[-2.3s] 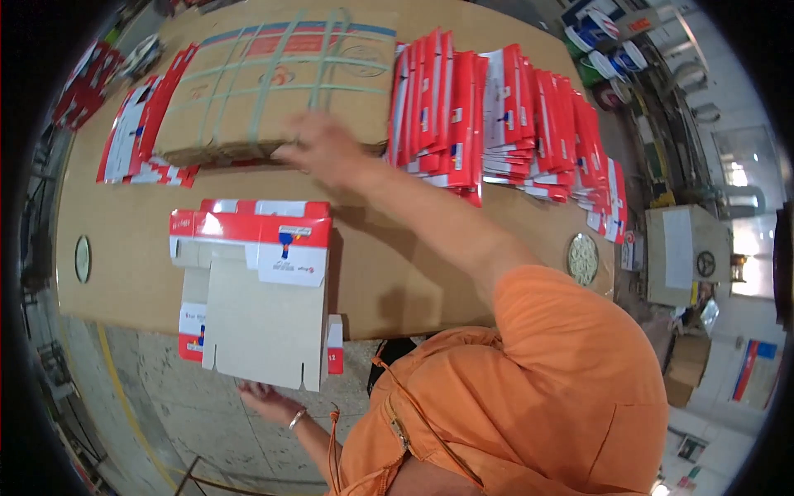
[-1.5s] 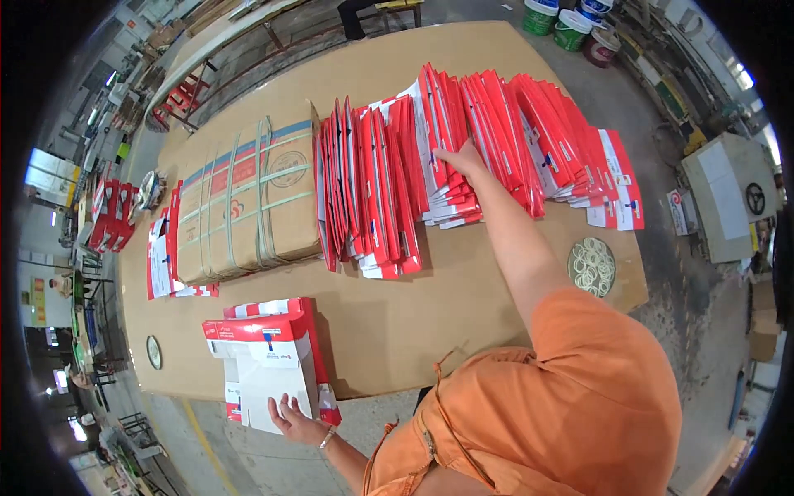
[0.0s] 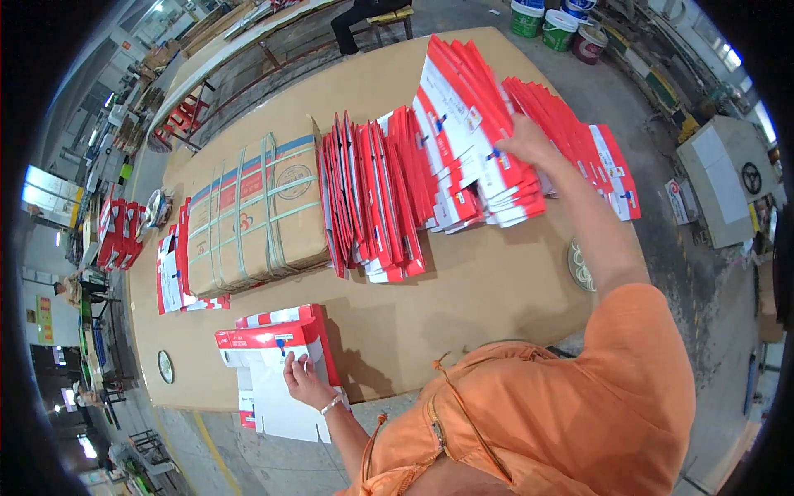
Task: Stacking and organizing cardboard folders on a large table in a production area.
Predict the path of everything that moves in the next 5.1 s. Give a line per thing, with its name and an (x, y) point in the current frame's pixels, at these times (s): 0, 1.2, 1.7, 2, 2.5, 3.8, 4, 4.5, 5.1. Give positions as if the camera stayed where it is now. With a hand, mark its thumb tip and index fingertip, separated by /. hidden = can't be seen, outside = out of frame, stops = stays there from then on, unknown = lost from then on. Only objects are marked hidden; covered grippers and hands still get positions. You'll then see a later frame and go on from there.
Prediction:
stack of red and white cardboard folders: (478, 130) (429, 389) (447, 348) (442, 332) (434, 350) (428, 347) (424, 353) (452, 379) (466, 336)
left hand: (293, 364)/(290, 355) (414, 363)/(362, 341) (465, 371)/(388, 325) (460, 350)/(387, 308) (447, 332)/(422, 306) (444, 323)/(418, 302) (446, 329)/(418, 306) (432, 344)/(413, 329) (413, 349)/(391, 337)
right hand: (497, 147)/(506, 130) (541, 280)/(532, 208) (467, 341)/(454, 306) (455, 333)/(455, 298) (472, 362)/(447, 360) (458, 367)/(434, 343) (452, 368)/(439, 351) (437, 360)/(435, 334) (570, 250)/(571, 246)

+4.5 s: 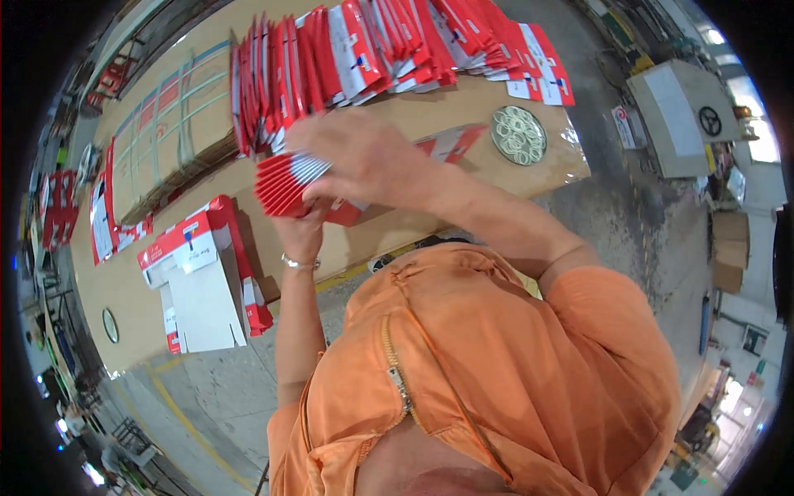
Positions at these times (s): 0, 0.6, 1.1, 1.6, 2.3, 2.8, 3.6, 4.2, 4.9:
stack of red and white cardboard folders: (329, 186) (346, 185) (347, 183) (350, 177) stops
left hand: (331, 196)/(309, 181) (312, 207)/(288, 195) (315, 205)/(290, 189) (323, 198)/(297, 182) stops
right hand: (320, 183)/(309, 139) (497, 133)/(498, 129) (515, 125)/(515, 126) (520, 130)/(519, 131) (525, 133)/(522, 130) (527, 128)/(526, 128) (524, 135)/(522, 134) (519, 139)/(518, 135) (518, 146)/(516, 142)

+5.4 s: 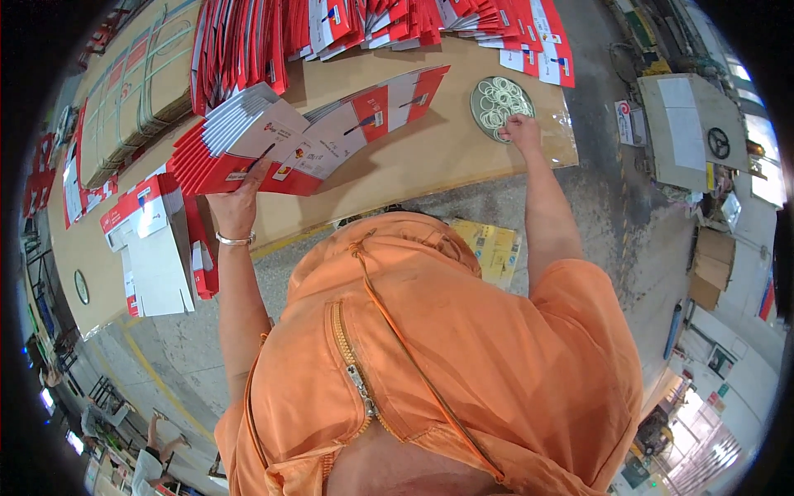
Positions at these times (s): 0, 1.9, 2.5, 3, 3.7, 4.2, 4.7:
stack of red and white cardboard folders: (300, 139) (298, 139) (300, 136) (310, 174) (327, 187) (328, 184) (319, 167)
white rubber band: hidden hidden (515, 122) (401, 72) (296, 139) (329, 54) (329, 73)
left hand: (265, 163)/(243, 146) (268, 166)/(243, 147) (270, 163)/(245, 144) (312, 201)/(285, 157) (311, 195)/(292, 173) (311, 195)/(297, 175) (315, 185)/(291, 153)
right hand: (507, 123)/(504, 121) (511, 126)/(513, 122) (515, 122)/(514, 109) (411, 64)/(389, 52) (300, 148)/(291, 150) (315, 36)/(296, 46) (316, 85)/(294, 54)

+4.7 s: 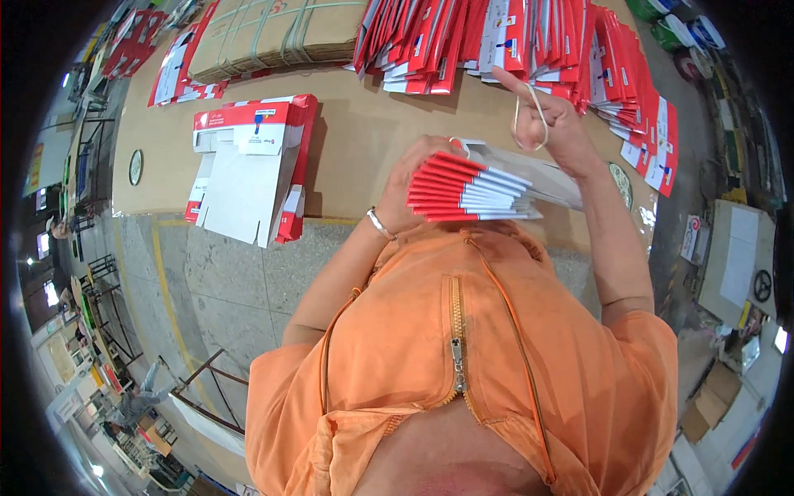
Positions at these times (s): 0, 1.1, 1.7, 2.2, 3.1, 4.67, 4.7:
stack of red and white cardboard folders: (478, 186) (539, 175) (508, 171) (514, 174) (460, 186) (483, 154) (484, 154)
white rubber band: (531, 118) (409, 136) hidden hidden (439, 85) (480, 107) (481, 107)
left hand: (466, 199)/(459, 161) (573, 93)/(586, 91) (641, 175)/(643, 183) (639, 198)/(653, 190) (439, 153)/(417, 131) (443, 172)/(434, 125) (444, 173)/(435, 125)
right hand: (524, 125)/(500, 79) (413, 173)/(415, 168) (392, 137)/(383, 122) (391, 139)/(386, 128) (446, 132)/(440, 103) (506, 152)/(518, 113) (522, 152)/(531, 117)

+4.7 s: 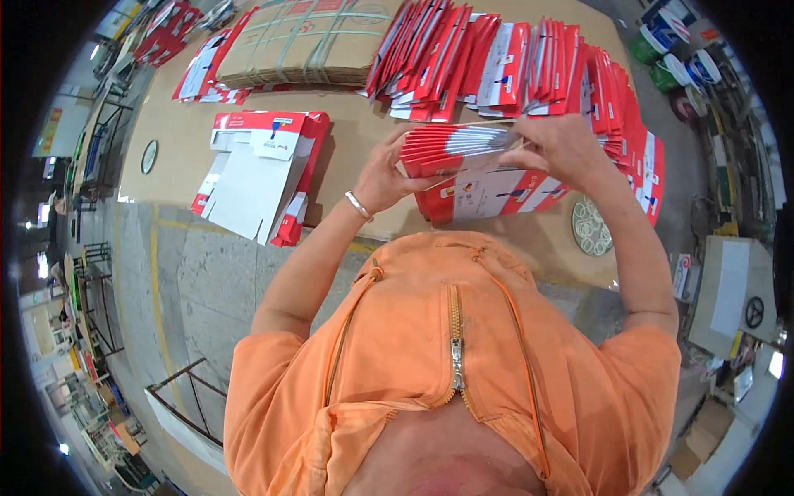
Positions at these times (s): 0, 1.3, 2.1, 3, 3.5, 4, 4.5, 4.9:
stack of red and white cardboard folders: (475, 167) (475, 178) (480, 179) (481, 203) (496, 160) (317, 140) (228, 183) (235, 183)
left hand: (439, 184)/(435, 140) (409, 160)/(390, 139) (418, 174)/(408, 147) (449, 195)/(443, 178) (435, 181)/(471, 183) (256, 100)/(277, 118) (215, 141)/(220, 148) (215, 161)/(217, 165)
right hand: (509, 166)/(519, 137) (443, 233)/(431, 203) (450, 247)/(442, 221) (525, 232)/(517, 215) (542, 197)/(544, 184) (442, 211)/(429, 182) (280, 192)/(278, 202) (283, 192)/(284, 203)

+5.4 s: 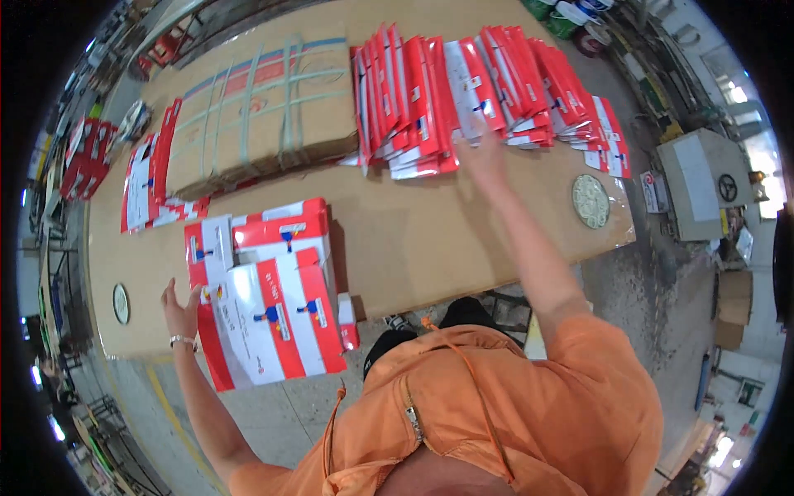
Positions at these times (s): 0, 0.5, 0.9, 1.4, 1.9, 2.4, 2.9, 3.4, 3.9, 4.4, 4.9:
stack of red and white cardboard folders: (515, 77) (505, 77) (490, 78) (491, 76) (566, 51) (605, 63) (544, 124) (496, 203) (496, 210) (509, 234) (502, 239)
left hand: (198, 290)/(173, 280) (320, 216)/(303, 191) (408, 225)/(392, 204) (428, 254)/(412, 236) (413, 230)/(388, 201) (584, 135)/(562, 28) (523, 198)/(499, 170) (490, 261)/(425, 207) (496, 274)/(438, 209) (504, 273)/(477, 230) (502, 279)/(449, 209)
right hand: (455, 138)/(472, 118) (488, 104)/(524, 85) (486, 90)/(504, 81) (489, 97)/(510, 84) (587, 63)/(583, 38) (600, 83)/(603, 77) (537, 188)/(519, 180) (554, 246)/(539, 188) (531, 225)/(522, 203) (555, 235)/(542, 229) (722, 138)/(708, 127)

